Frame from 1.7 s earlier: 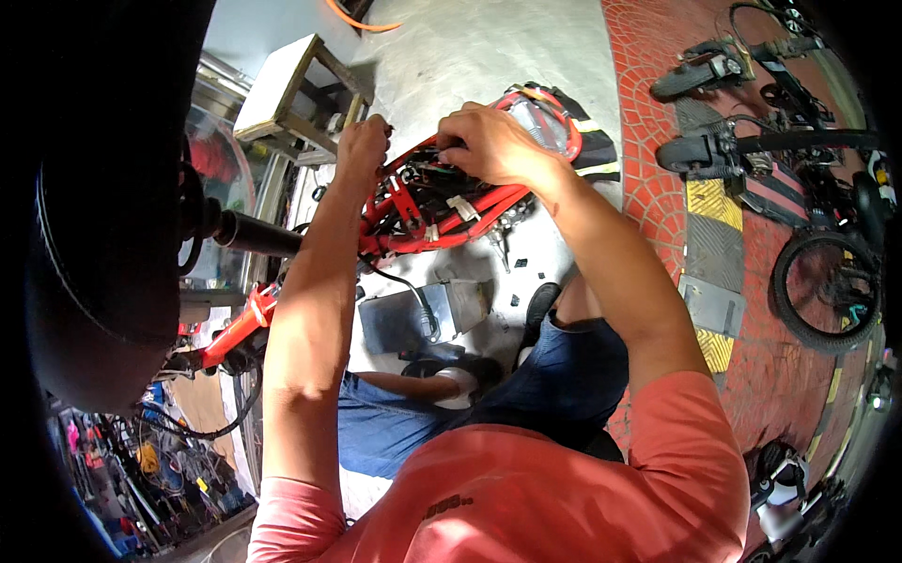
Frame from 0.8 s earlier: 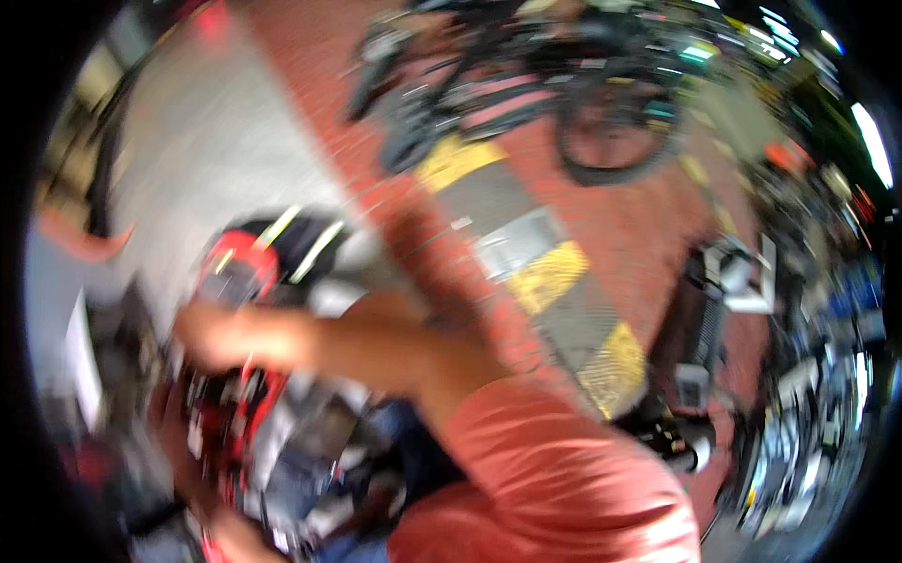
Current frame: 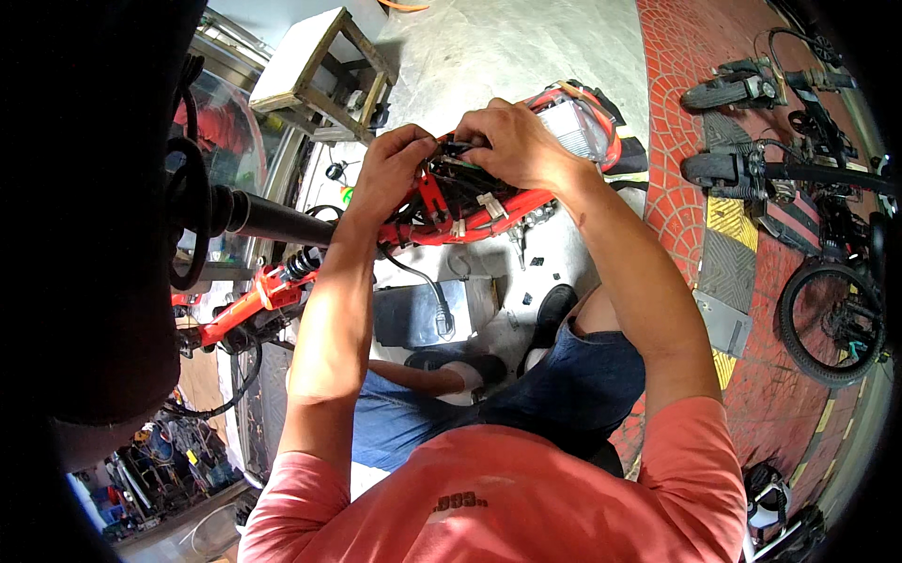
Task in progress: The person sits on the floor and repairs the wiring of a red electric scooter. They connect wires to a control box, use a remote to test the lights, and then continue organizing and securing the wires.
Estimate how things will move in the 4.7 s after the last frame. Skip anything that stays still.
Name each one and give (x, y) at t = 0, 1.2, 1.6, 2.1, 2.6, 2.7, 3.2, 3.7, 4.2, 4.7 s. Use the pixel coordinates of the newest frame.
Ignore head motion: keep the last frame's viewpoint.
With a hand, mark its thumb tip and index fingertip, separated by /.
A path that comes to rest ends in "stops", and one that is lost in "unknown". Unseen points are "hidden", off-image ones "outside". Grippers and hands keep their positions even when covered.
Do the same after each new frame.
black wire bundle with white connectors: (457, 172) (441, 184) (444, 183) (423, 203) (450, 176) stops
left hand: (430, 143)/(437, 151) (412, 143)/(414, 155) (414, 142)/(415, 156) (413, 139)/(415, 152) (428, 140)/(432, 154) (431, 141)/(436, 154) (436, 142)/(440, 156) (437, 142)/(443, 152) (438, 144)/(442, 150) (434, 147)/(439, 146)
right hand: (468, 149)/(469, 138) (449, 156)/(455, 146) (445, 156)/(450, 149) (427, 145)/(425, 135) (461, 150)/(462, 138) (463, 149)/(462, 140) (457, 150)/(462, 144) (455, 149)/(459, 141) stops

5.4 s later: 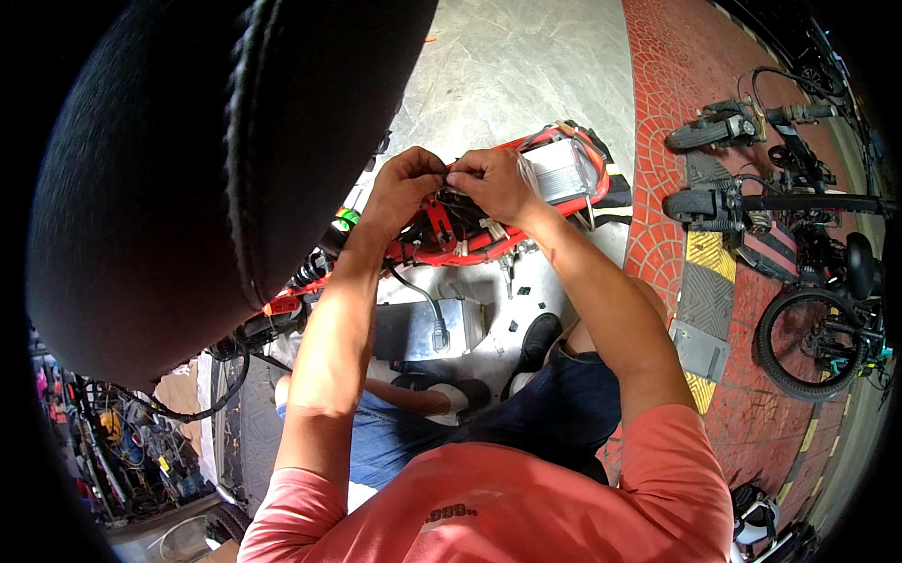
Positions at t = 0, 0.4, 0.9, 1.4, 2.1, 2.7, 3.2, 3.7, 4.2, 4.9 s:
black wire bundle with white connectors: (459, 204) (466, 198) (473, 192) (474, 197) (474, 193) (468, 186) (466, 188) (461, 183) (466, 192) (469, 191)
left hand: (439, 181)/(443, 173) (445, 174)/(443, 168) (422, 191)/(426, 202) (444, 259)/(440, 229) (441, 230)/(451, 221) (455, 236)/(458, 220) (454, 240)/(459, 224) (439, 228)/(451, 218) (460, 244)/(466, 227) (456, 246)/(462, 232)
right hand: (451, 178)/(452, 176) (463, 160)/(461, 162) (489, 120)/(476, 118) (511, 218)/(514, 209) (488, 237)/(492, 231) (477, 229)/(470, 213) (478, 212)/(473, 206) (471, 208)/(469, 205) (489, 217)/(485, 211) (488, 223)/(487, 212)

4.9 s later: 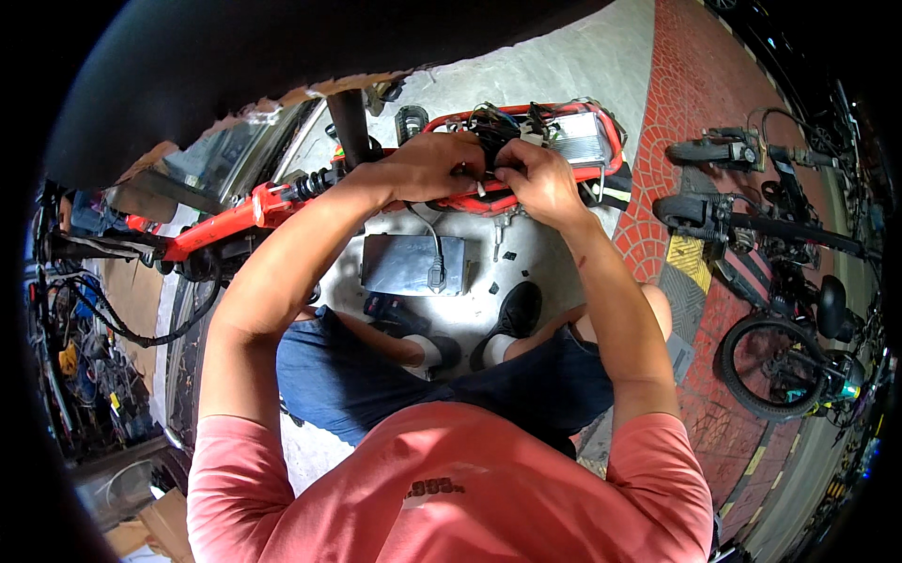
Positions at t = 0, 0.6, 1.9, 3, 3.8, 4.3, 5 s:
left hand: (470, 186)/(477, 175) (475, 165)/(471, 159) (476, 167)/(475, 160) (477, 169)/(478, 164) (465, 185)/(482, 174) (473, 167)/(473, 157) (478, 173)/(477, 161)
right hand: (504, 171)/(504, 162) (511, 167)/(508, 159) (510, 169)/(507, 161) (508, 172)/(508, 165) (528, 180)/(516, 168) (515, 180)/(512, 172) (509, 177)/(509, 169)

